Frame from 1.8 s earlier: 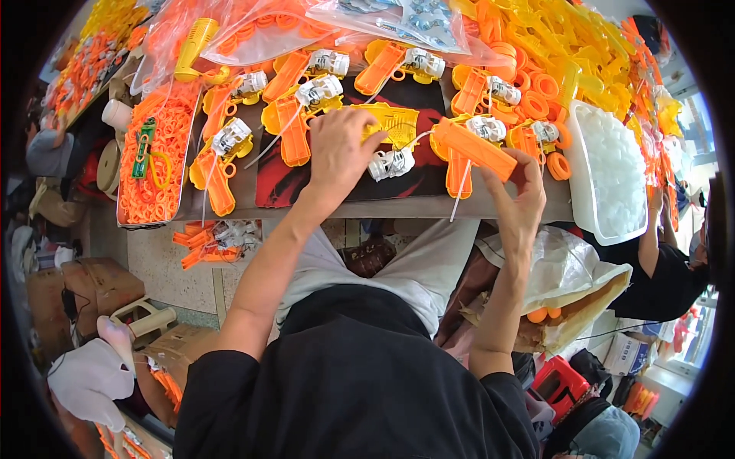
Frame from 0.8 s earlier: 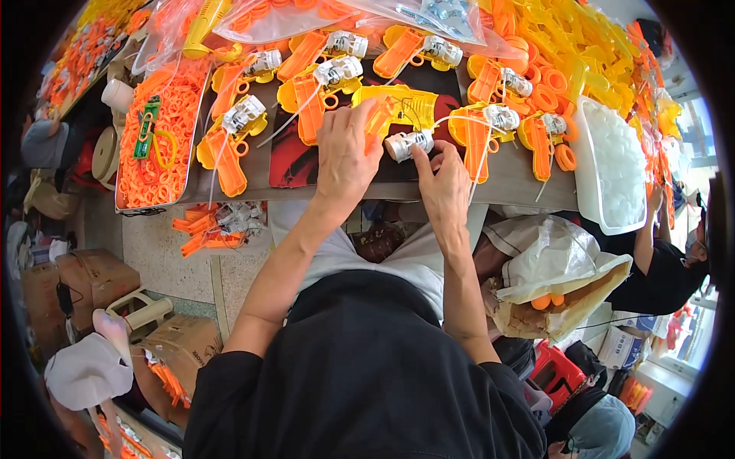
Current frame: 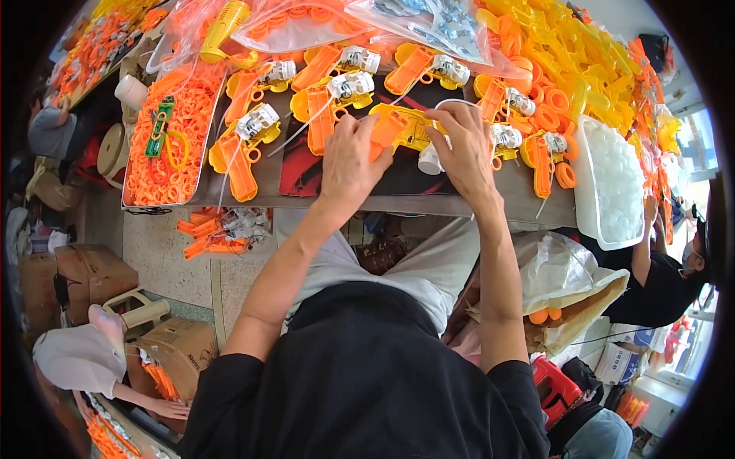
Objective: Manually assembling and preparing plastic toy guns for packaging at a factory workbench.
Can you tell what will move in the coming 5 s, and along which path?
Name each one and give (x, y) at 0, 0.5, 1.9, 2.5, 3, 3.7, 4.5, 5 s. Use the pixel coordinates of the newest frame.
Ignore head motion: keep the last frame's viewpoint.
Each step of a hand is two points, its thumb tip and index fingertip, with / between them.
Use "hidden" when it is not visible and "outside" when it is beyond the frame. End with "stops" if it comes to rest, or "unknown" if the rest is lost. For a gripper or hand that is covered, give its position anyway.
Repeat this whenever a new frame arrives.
yellow toy gun shell half: (411, 126) (405, 127) (417, 132) (422, 138) (429, 149) (422, 150) (419, 136) (418, 135)
orange plastic grip insert: (386, 131) (392, 136) (395, 127) (402, 134) (396, 138) (386, 145) (364, 150) (366, 149)
white motor mechanism with tube: (432, 160) (432, 160) (431, 163) (437, 146) (437, 125) (429, 129) (407, 115) (422, 121)
left hand: (388, 154)/(379, 123) (390, 154)/(385, 122) (399, 131)/(398, 123) (410, 147)/(410, 128) (423, 139)/(431, 110) (411, 143)/(421, 112) (393, 125)/(405, 96) (406, 127)/(427, 107)
right hand: (430, 130)/(432, 116) (418, 129)/(415, 118) (423, 181)/(425, 151) (453, 125)/(458, 135) (453, 108)/(452, 134) (405, 207)/(415, 197) (406, 161)/(443, 103) (413, 151)/(448, 98)

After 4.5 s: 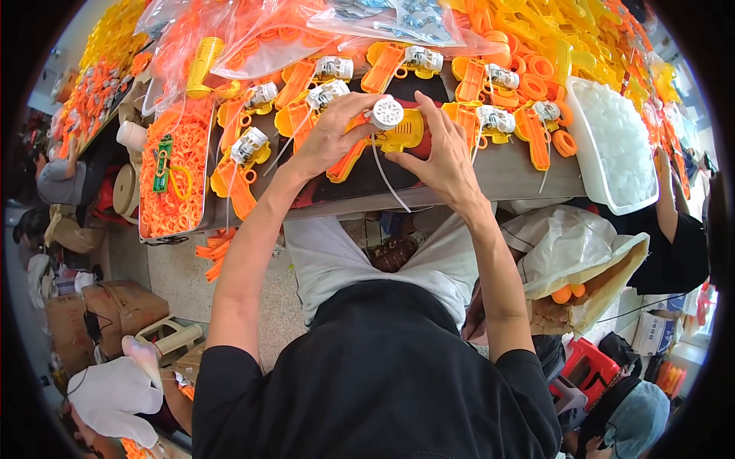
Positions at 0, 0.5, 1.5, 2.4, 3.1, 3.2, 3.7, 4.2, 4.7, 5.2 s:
yellow toy gun shell half: (400, 131) (400, 129) (398, 126) (398, 129) (383, 130) (386, 132) (391, 153) stops
orange plastic grip insert: (350, 154) (353, 152) (351, 156) (342, 161) (326, 163) (329, 166) (362, 145) stops
white motor mechanism with tube: (386, 112) (402, 115) (400, 112) (401, 114) (392, 113) (395, 116) (398, 141) (394, 143) (395, 143) (389, 139)
left hand: (374, 124)/(380, 94) (387, 124)/(404, 101) (383, 118)/(396, 96) (383, 121)/(393, 102) (375, 127)/(382, 108) (380, 131)/(387, 110) (378, 142)/(380, 122) (377, 143)/(377, 133) (383, 141)/(384, 137) (376, 149)/(371, 136)
right hand: (394, 157)/(418, 93) (398, 146)/(424, 88) (396, 141)/(421, 89) (394, 142)/(420, 88) (371, 142)/(402, 86) (375, 146)/(406, 87) (403, 171)/(411, 127) (400, 172)/(406, 132) (400, 174)/(398, 137) (401, 172)/(395, 137)

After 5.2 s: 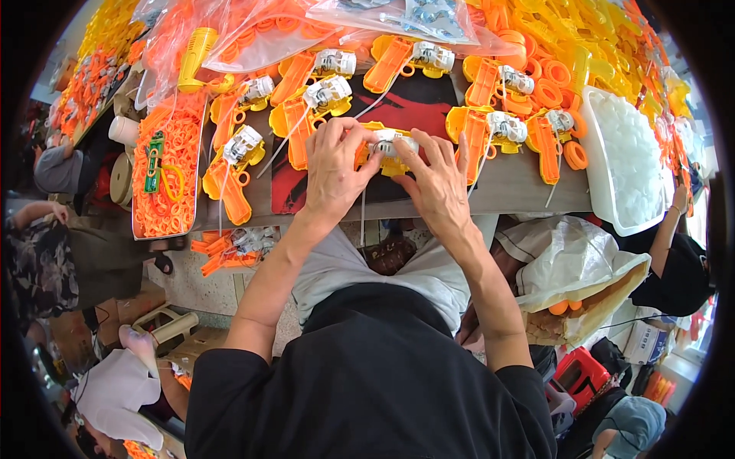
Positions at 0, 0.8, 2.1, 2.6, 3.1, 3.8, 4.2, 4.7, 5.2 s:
yellow toy gun shell half: (388, 162) (382, 158) (348, 169) (349, 140) (351, 142) (354, 143) (360, 134) (357, 144) (363, 151)
orange plastic grip insert: (361, 154) hidden (335, 143) (346, 161) (349, 148) (348, 153) (353, 152) (351, 151) (345, 152)
left hand: (378, 153)/(373, 140) (369, 159)/(387, 140) (339, 152)/(331, 132) (342, 175)/(340, 158) (352, 165)/(352, 153) (354, 178)/(357, 163) (377, 169)/(381, 156) (347, 177)/(356, 162) (365, 187)/(361, 159)
right hand: (403, 178)/(399, 141) (399, 164)/(399, 142) (388, 157)/(371, 137) (376, 150)/(369, 131) (380, 154)/(369, 128) (401, 171)/(390, 133) (405, 171)/(392, 133) (402, 173)/(391, 135) (512, 170)/(515, 155)

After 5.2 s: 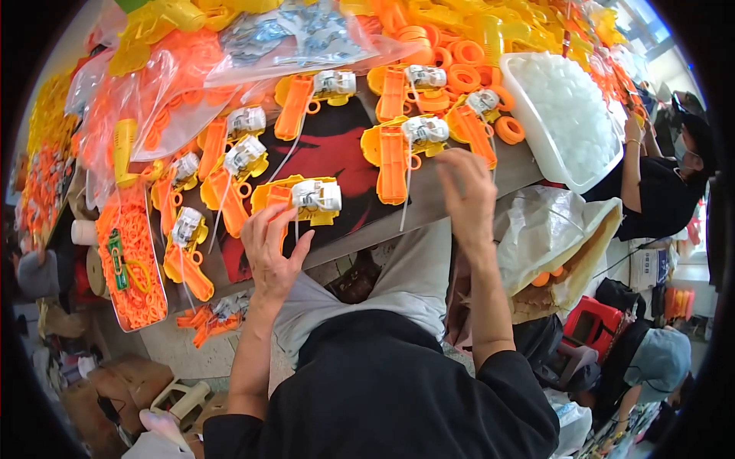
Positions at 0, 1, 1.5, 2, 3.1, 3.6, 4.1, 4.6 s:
yellow toy gun shell half: (293, 200) (292, 198) (294, 194) (293, 184) (303, 186) (297, 183) (310, 185) (308, 191)
orange plastic grip insert: (277, 207) (278, 201) (283, 195) (284, 184) (284, 188) (285, 188) (298, 229) (292, 191)
white motor mechanism with tube: (316, 196) (319, 196) (319, 190) (318, 176) stops
small orange ring trigger: hidden hidden (354, 200) (352, 216) (346, 210) (303, 203) hidden hidden
left hand: (306, 232)/(292, 209) (297, 227)/(292, 209) (299, 219)/(293, 204) (303, 204)/(296, 198) (295, 197)/(286, 192) (296, 196)/(287, 193) (305, 191)/(288, 186) (318, 208)/(297, 171)
right hand: (442, 171)/(441, 155) (445, 124)/(445, 117) (368, 194)/(367, 186) (366, 189)/(368, 185) (356, 230)/(346, 215) (316, 223)/(304, 209) (321, 238)/(307, 216) (374, 193)/(386, 166)

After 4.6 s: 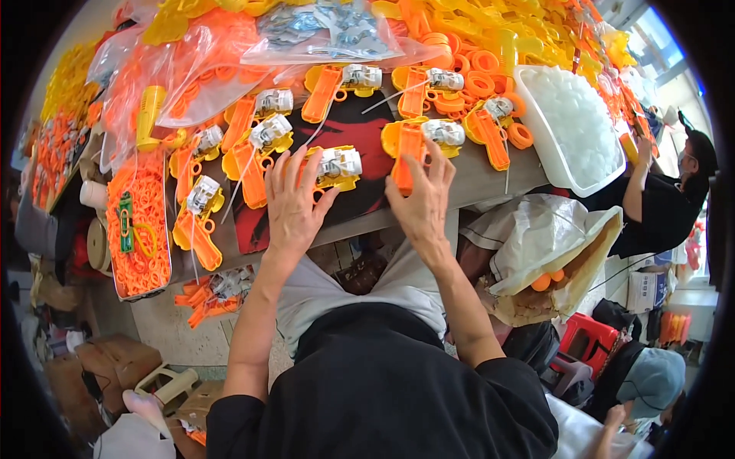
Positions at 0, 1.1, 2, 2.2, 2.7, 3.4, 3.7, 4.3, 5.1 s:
yellow toy gun shell half: (325, 174) (325, 169) (300, 170) stops
orange plastic grip insert: (310, 172) hidden (290, 187) stops
yellow and red handled scissors: (142, 238) (142, 238) (146, 232) (147, 229) (98, 238) (438, 262) (431, 255) (426, 248) (400, 255)
orange and yellow toy gun assembly: (416, 143) (382, 143) stops
orange and yellow toy gun assembly: (489, 125) (458, 139) stops
left hand: (333, 191)/(318, 153) (334, 185)/(318, 145) (136, 208)/(129, 217) (138, 222)/(128, 231) (87, 243)/(90, 234) (429, 228)/(428, 211) (426, 195)/(426, 184) (430, 200)/(430, 193) (368, 205)/(365, 198)
right hand: (388, 181)/(402, 156) (433, 173)/(446, 149) (443, 172)/(456, 149) (442, 178)/(455, 153) (440, 206)/(438, 190) (440, 274)/(411, 264) (432, 254)/(410, 255) (427, 243)/(405, 253) (396, 248)/(385, 268)

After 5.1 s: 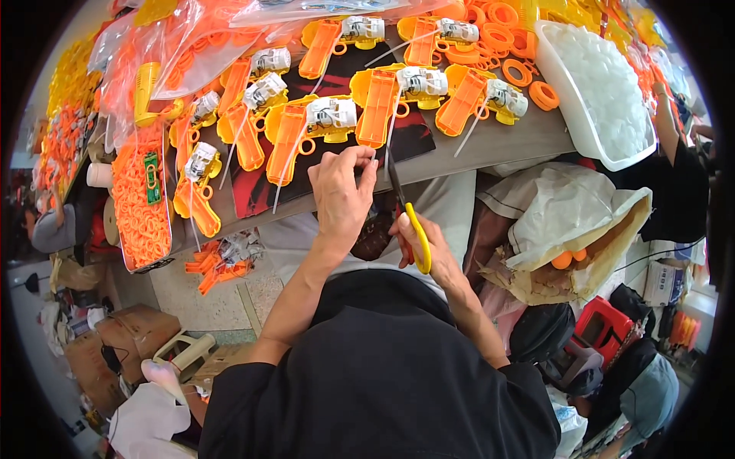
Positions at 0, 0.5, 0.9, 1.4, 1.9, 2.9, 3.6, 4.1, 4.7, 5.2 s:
yellow and red handled scissors: (409, 220) (397, 226) (391, 233) (327, 251) (327, 253) (310, 230) (307, 224) (307, 244) (292, 270) (293, 260)
left hand: (373, 164)/(370, 156) (378, 171)/(373, 168) (360, 216)/(354, 212) (299, 204)/(293, 199) (300, 211)/(295, 207) (280, 179)/(271, 168) (275, 181)/(269, 176) (226, 233)/(222, 230) (207, 243)/(201, 242) (249, 233)/(245, 230)
right hand: (403, 213)/(393, 233) (393, 216)/(379, 238) (389, 226)/(373, 245) (316, 249)/(323, 265) (314, 247)/(326, 275) (298, 220)/(310, 250) (294, 219)/(312, 248) (294, 243)/(315, 262) (283, 290)/(308, 272) (279, 266)/(303, 273)

